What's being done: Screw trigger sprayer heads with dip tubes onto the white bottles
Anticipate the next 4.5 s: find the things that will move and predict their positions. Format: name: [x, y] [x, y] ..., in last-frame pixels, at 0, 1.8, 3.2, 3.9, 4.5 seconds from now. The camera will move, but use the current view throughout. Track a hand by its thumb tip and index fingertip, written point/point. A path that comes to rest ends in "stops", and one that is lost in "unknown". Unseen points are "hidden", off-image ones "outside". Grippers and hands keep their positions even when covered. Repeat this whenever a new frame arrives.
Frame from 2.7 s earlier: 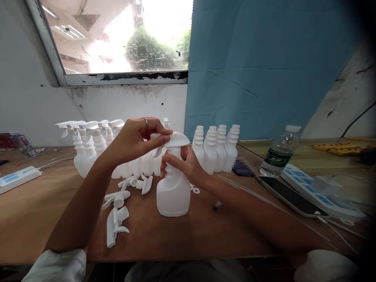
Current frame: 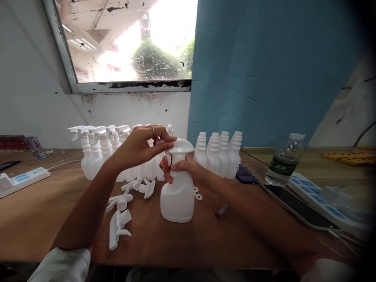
white plastic bottle: [177, 197] [189, 161] [182, 164] stops
white trigger sprayer head: [180, 146] [193, 128] [184, 129] stops
white trigger sprayer head: [148, 188] [148, 188] [174, 199] [174, 203] [176, 203]
small white ring gasket: hidden [194, 192] [193, 193] [180, 190] [177, 197]
left hand: [172, 145]/[172, 145] [157, 151]/[149, 161] [164, 207]/[178, 196] [176, 205]/[179, 195] [175, 209]/[174, 201]
right hand: [172, 169]/[166, 166] [186, 142]/[189, 137] [195, 193]/[189, 191] [186, 190]/[179, 191] [181, 208]/[178, 202]

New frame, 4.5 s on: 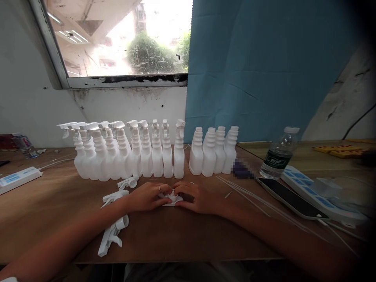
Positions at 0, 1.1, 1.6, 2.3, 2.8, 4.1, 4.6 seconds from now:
thin translucent dip tube: hidden hidden [248, 201] [188, 163] [180, 160] [177, 164] [173, 174]
right hand: [177, 204]/[175, 198] [202, 140]/[199, 142] [232, 191]/[236, 188] [189, 157]/[191, 161] [181, 155]/[182, 159] [173, 193]/[176, 192] [178, 184]/[178, 182]

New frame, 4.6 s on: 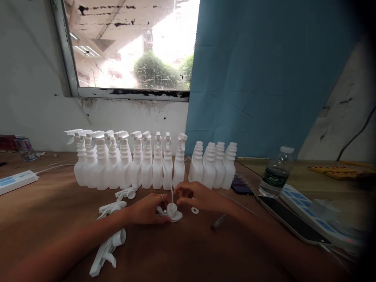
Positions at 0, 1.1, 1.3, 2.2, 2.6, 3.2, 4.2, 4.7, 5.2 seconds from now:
white plastic bottle: [196, 168] [207, 173] [213, 208] [185, 211] [183, 212] [179, 216] stops
white trigger sprayer head: [172, 212] [152, 161] [125, 114] [95, 92] [100, 93] [175, 153] [179, 157] stops
thin translucent dip tube: [173, 186] [111, 118] [182, 91] [135, 120] [137, 121] hidden hidden hidden hidden
left hand: [170, 223]/[170, 209] [159, 167]/[156, 159] [132, 120]/[133, 107] [98, 104]/[103, 85] [102, 105]/[109, 87] [169, 168]/[191, 158] [164, 168]/[179, 149] [162, 162]/[175, 153] [162, 161]/[174, 155]
right hand: [178, 197]/[178, 195] [215, 145]/[222, 147] [197, 163]/[205, 162] [173, 178]/[181, 179] [172, 178]/[182, 179] [166, 178]/[171, 170] [186, 175]/[175, 171] [185, 176]/[177, 167] [184, 174]/[179, 161]

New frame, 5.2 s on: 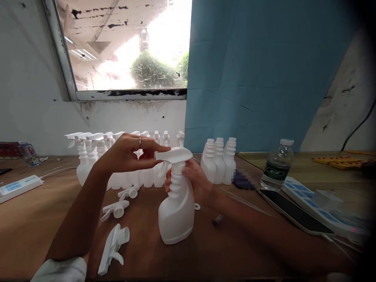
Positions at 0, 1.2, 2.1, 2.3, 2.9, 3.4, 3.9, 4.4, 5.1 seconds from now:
white plastic bottle: [177, 212] [177, 211] [179, 211] [179, 211] [180, 207] [202, 167] [190, 172] stops
white trigger sprayer head: [176, 156] [177, 156] [179, 157] [180, 157] [179, 157] [205, 125] [194, 138] stops
left hand: [158, 159]/[170, 153] [159, 160]/[168, 153] [161, 160]/[171, 150] [162, 159]/[170, 151] [163, 164]/[171, 150] [150, 155]/[157, 144] [158, 162]/[161, 162] [152, 164]/[144, 167] [133, 191]/[135, 186]
right hand: [181, 171]/[176, 159] [182, 169]/[174, 167] [178, 177]/[168, 178] [177, 177]/[161, 174] [172, 176]/[178, 168] [202, 139]/[205, 132] [192, 146]/[191, 142] [197, 144]/[194, 138] unknown

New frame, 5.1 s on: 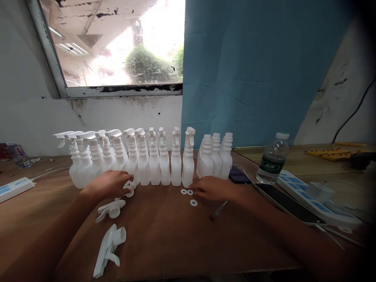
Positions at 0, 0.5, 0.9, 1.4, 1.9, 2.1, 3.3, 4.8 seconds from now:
white trigger sprayer head: [129, 187] [148, 201] [177, 206] stops
small white ring gasket: [190, 192] [189, 194] [189, 193] [174, 199] [174, 201] [174, 201] [175, 202] hidden
left hand: [129, 190]/[131, 185] [145, 206]/[153, 200] [176, 211]/[183, 203] [175, 210]/[181, 199] [174, 210]/[174, 200] stops

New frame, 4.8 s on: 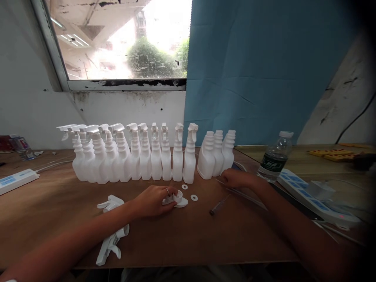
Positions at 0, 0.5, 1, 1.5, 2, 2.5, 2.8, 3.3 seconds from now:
thin translucent dip tube: hidden [212, 175] [191, 158] [189, 160] [192, 161] [190, 162] [190, 162] [193, 164]
thin translucent dip tube: hidden [212, 175] [191, 158] [189, 160] [192, 161] [190, 162] [190, 162] [193, 164]

